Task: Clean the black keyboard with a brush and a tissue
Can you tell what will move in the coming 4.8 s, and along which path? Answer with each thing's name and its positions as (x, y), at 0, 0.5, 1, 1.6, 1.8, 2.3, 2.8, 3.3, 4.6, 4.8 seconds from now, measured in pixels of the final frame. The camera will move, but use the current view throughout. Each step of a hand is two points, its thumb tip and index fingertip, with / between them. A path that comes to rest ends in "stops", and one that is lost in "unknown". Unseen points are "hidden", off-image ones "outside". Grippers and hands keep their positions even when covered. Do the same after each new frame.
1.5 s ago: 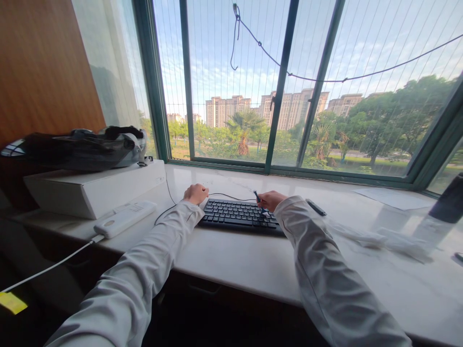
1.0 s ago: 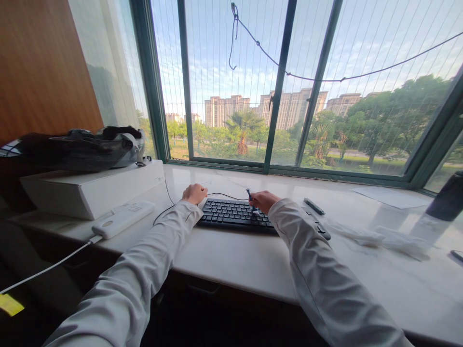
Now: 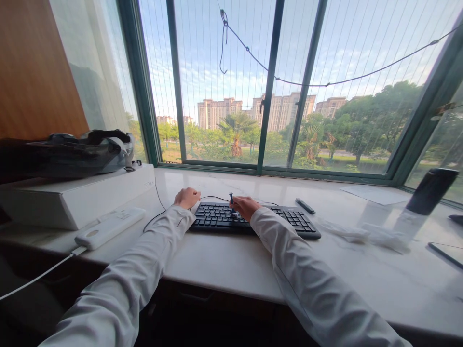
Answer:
small thin cleaning brush: (231, 201) (228, 202) (227, 202) (225, 203) (224, 205) (225, 201) (226, 200) (222, 203) (224, 203) (227, 199)
right hand: (232, 206)/(230, 208) (227, 207)/(225, 209) (224, 207)/(220, 210) (220, 208)/(216, 210) (220, 210)/(217, 212) (221, 205)/(217, 209) (223, 204)/(220, 209) (219, 208)/(219, 215) (222, 207)/(222, 214) (224, 204)/(224, 211)

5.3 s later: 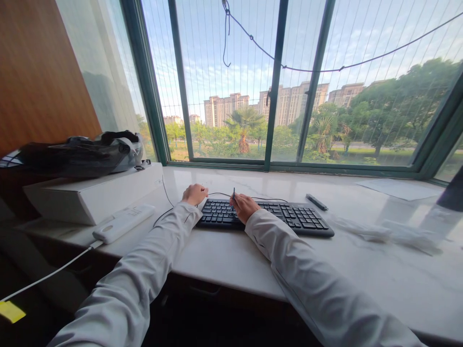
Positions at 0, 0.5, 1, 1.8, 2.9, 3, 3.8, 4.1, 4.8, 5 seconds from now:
small thin cleaning brush: (234, 197) (232, 196) (229, 199) (229, 199) (239, 200) (240, 198) (251, 195) (251, 194) (252, 192) (260, 191)
right hand: (232, 201)/(230, 204) (230, 202)/(230, 206) (227, 205)/(228, 209) (227, 205)/(227, 208) (242, 207)/(246, 213) (242, 204)/(246, 209) (252, 206)/(255, 208) unknown

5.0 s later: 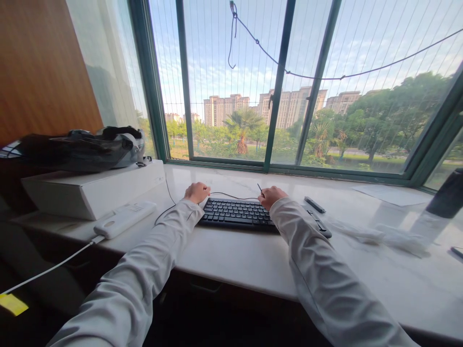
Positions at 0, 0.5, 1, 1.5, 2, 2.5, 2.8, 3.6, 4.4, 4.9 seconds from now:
small thin cleaning brush: (261, 192) (266, 188) (276, 182) (315, 177) (336, 206) stops
white tissue: (360, 235) (360, 235) (360, 235) (360, 235) (360, 235) (361, 229) (334, 193) (316, 197) (317, 213) hidden
right hand: (259, 196)/(262, 199) (263, 193)/(264, 195) (274, 184)/(273, 186) (317, 184)/(312, 182) (344, 213)/(332, 204) (343, 232)/(348, 229) (322, 190)/(323, 191) (307, 201)/(310, 202) (301, 207)/(302, 207) unknown

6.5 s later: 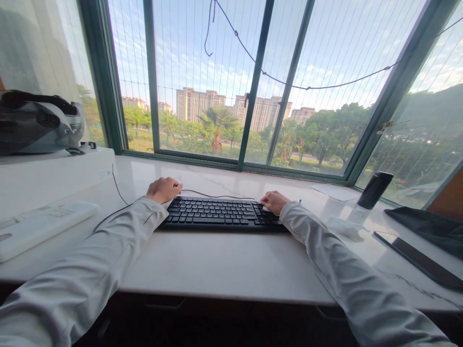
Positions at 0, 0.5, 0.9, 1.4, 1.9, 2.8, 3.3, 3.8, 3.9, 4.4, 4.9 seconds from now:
white tissue: (264, 206) (266, 213) (271, 201) (257, 203) (250, 203) (257, 203) (256, 205) (258, 211) (259, 212) (262, 206) (263, 215)
right hand: (261, 205)/(260, 207) (268, 219)/(271, 223) (266, 203)/(264, 205) (264, 207)/(253, 205) (260, 204)/(252, 204) (261, 204)/(255, 203) (258, 208)/(256, 210) (262, 215)/(261, 217) (262, 216)/(261, 217) (261, 209)/(259, 210) (267, 218)/(265, 217)

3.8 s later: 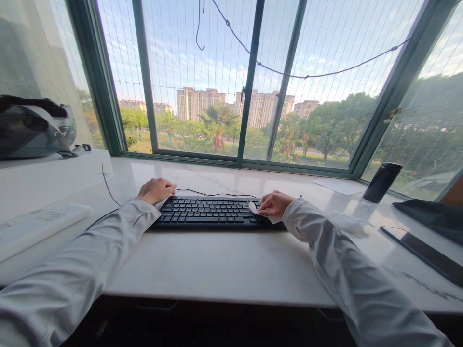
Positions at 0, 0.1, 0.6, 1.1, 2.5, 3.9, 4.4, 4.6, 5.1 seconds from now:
white tissue: (255, 208) (256, 210) (259, 203) (260, 213) (256, 211) (255, 205) (261, 211) (262, 213) (263, 214)
right hand: (259, 213)/(258, 215) (259, 213)/(258, 215) (259, 206)/(257, 207) (265, 215)/(262, 215) (260, 214)/(259, 214) (258, 208)/(258, 209) (264, 214)/(265, 214) (263, 215)/(265, 215) (266, 216)/(268, 217)

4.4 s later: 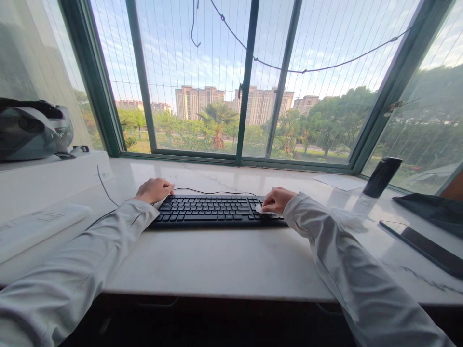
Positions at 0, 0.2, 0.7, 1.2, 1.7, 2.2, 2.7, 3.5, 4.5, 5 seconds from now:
white tissue: (260, 208) (260, 211) (262, 211) (266, 215) (251, 204) (243, 215) (245, 222) (248, 213) (254, 207) (249, 206)
right hand: (262, 211)/(264, 211) (261, 212)/(263, 212) (265, 214)/(267, 214) (265, 219)/(271, 220) (251, 206)/(254, 209) (245, 221)/(244, 222) (248, 225)/(247, 223) (250, 217)/(251, 215) (254, 208)/(257, 208) (251, 208)/(250, 209)

